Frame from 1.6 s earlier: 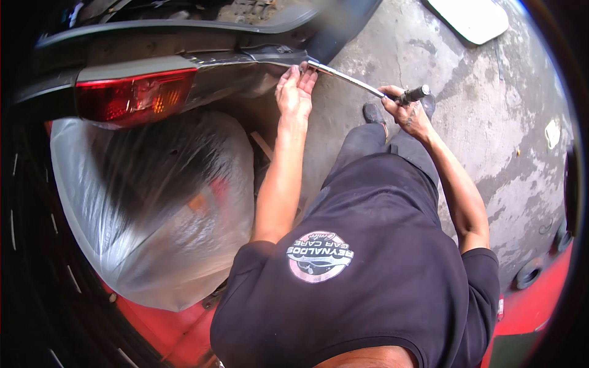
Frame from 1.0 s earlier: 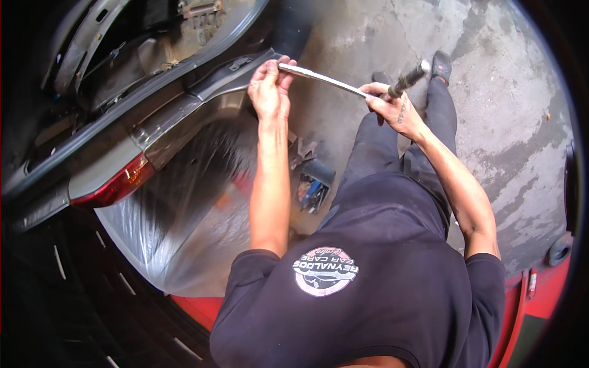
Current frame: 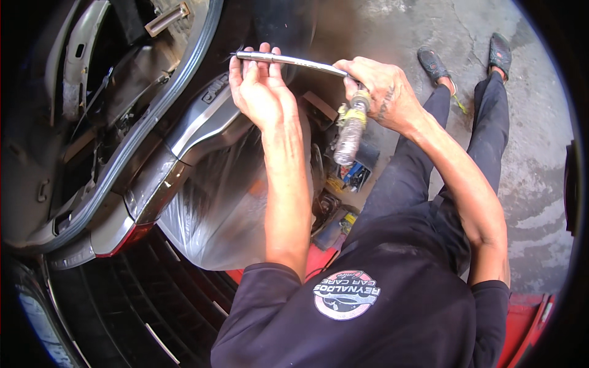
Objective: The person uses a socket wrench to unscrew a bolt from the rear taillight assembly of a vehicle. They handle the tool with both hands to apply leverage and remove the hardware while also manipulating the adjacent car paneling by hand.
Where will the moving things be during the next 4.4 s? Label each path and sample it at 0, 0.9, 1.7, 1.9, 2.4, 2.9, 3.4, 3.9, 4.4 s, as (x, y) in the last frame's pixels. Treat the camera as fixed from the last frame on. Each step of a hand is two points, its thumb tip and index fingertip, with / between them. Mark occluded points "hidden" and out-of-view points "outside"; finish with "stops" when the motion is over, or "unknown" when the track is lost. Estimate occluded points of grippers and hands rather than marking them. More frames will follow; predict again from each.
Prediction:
chrome socket wrench with extension and yellow-taped handle: (327, 69) (305, 69) (293, 64) (311, 59) (315, 53) (325, 49) (319, 53) (325, 52) (317, 47)
left hand: (249, 61)/(236, 55) (250, 65)/(225, 57) (262, 66)/(272, 41) (269, 54)/(277, 42) (274, 42)/(285, 37) (281, 42)/(294, 36) (293, 37)/(305, 32) (288, 32)/(300, 30) (280, 42)/(289, 35)
right hand: (354, 85)/(342, 69) (330, 88)/(326, 72) (308, 69)/(312, 74) (303, 45)/(309, 53) (326, 77)/(316, 33) (340, 43)/(341, 41) (338, 93)/(331, 49) (360, 79)/(323, 44) (330, 64)/(335, 40)

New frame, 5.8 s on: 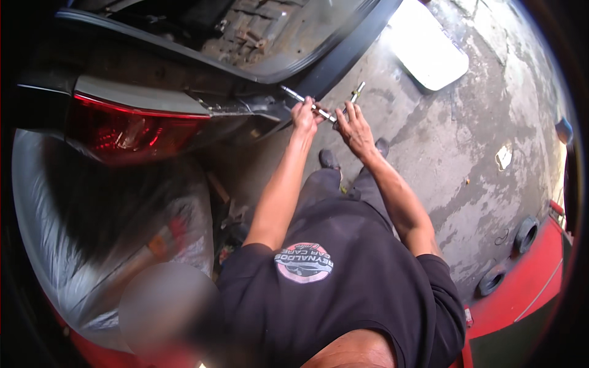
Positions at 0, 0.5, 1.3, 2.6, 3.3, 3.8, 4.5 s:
left hand: (307, 96)/(312, 99) (311, 108)/(316, 106) (307, 100)/(313, 103) stops
right hand: (341, 125)/(340, 107) (335, 119)/(324, 122) (343, 103)/(334, 119) (333, 116)/(329, 110) (329, 129)/(332, 109) (336, 111)/(348, 102) (326, 122)/(326, 118)

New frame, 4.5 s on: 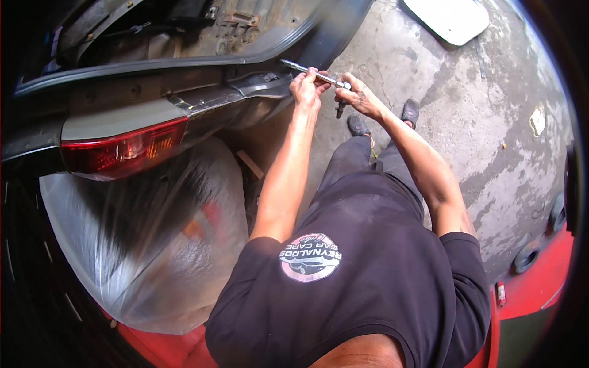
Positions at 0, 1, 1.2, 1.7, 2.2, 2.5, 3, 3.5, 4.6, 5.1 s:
chrome socket wrench with extension and yellow-taped handle: (332, 81) (335, 77) (327, 75) (332, 81) (332, 82) (324, 76) (330, 80) (327, 79) (301, 96) (292, 94)
left hand: (311, 67)/(315, 69) (322, 68)/(329, 71) (313, 70)/(323, 72) (312, 71)/(319, 71) (310, 69)/(317, 72) (312, 67)/(318, 71) (310, 69)/(316, 70) (307, 68)/(313, 70) (277, 86)/(284, 77) (269, 88)/(276, 76)
right hand: (338, 90)/(339, 85) (349, 94)/(343, 72) (344, 94)/(338, 75) (339, 72)/(342, 85) (352, 81)/(359, 64) (340, 84)/(327, 68) (336, 88)/(329, 77) (333, 86)/(333, 90) (316, 111)/(319, 106) (313, 107)/(305, 93)

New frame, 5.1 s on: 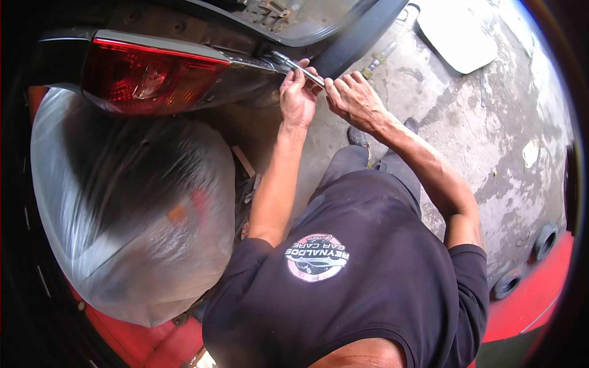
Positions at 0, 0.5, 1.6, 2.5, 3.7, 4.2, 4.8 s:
chrome socket wrench with extension and yellow-taped handle: (318, 81) (313, 78) (319, 80) (320, 77) (323, 79) (345, 71) (463, 72)
left hand: (298, 71)/(305, 62) (295, 70)/(304, 60) (296, 67)/(307, 66) (320, 129)/(321, 131) (294, 104)/(307, 105) (313, 93)/(321, 89) (418, 30)/(417, 34)
right hand: (336, 96)/(331, 81) (337, 96)/(326, 73) (330, 88)/(321, 89) (344, 108)/(328, 78) (331, 89)/(322, 78) (362, 87)/(356, 73) (471, 87)/(466, 78)

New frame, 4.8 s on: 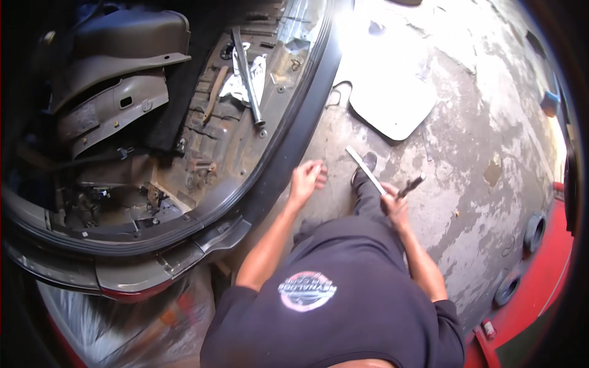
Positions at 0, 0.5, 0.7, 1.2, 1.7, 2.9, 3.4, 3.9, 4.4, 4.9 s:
chrome socket wrench with extension and yellow-taped handle: (375, 181) (427, 107) (418, 93) (398, 34) (386, 16) outside outside outside outside outside
left hand: (320, 165)/(323, 163) (308, 84)/(307, 83) (274, 76)/(268, 72) (294, 20)/(290, 15) outside (267, 4)/(259, 4) (258, 11)/(257, 12) outside outside outside
right hand: (383, 196)/(380, 185) (436, 120)/(430, 111) (431, 102)/(425, 97) (412, 36)/(407, 37) (400, 15)/(392, 14) outside outside outside outside outside

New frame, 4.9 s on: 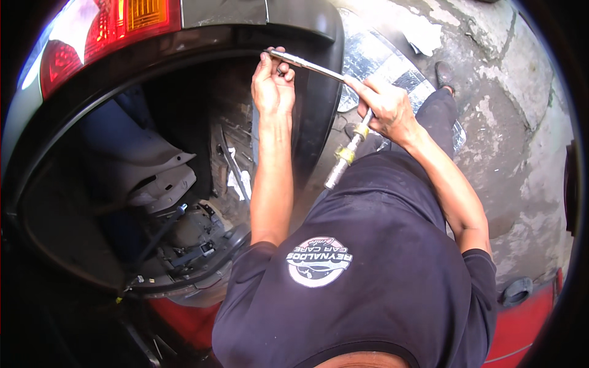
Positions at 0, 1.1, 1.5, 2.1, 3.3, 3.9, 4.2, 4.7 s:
chrome socket wrench with extension and yellow-taped handle: (338, 76) (316, 56) (308, 50) (333, 65) (326, 82) (328, 85) (322, 84) (321, 84)
small dark bolt: (268, 52) (257, 42) stops
left hand: (263, 55)/(272, 49) (272, 42)/(257, 35) (281, 47)/(267, 38) (288, 46)/(304, 44) (288, 59)/(303, 58) (293, 60)/(307, 62) (290, 62)/(303, 60) (288, 65)/(302, 66)
right hand: (370, 108)/(347, 78) (339, 74)/(320, 51) (333, 76)/(317, 49) (332, 49)/(330, 65) outside outside outside outside

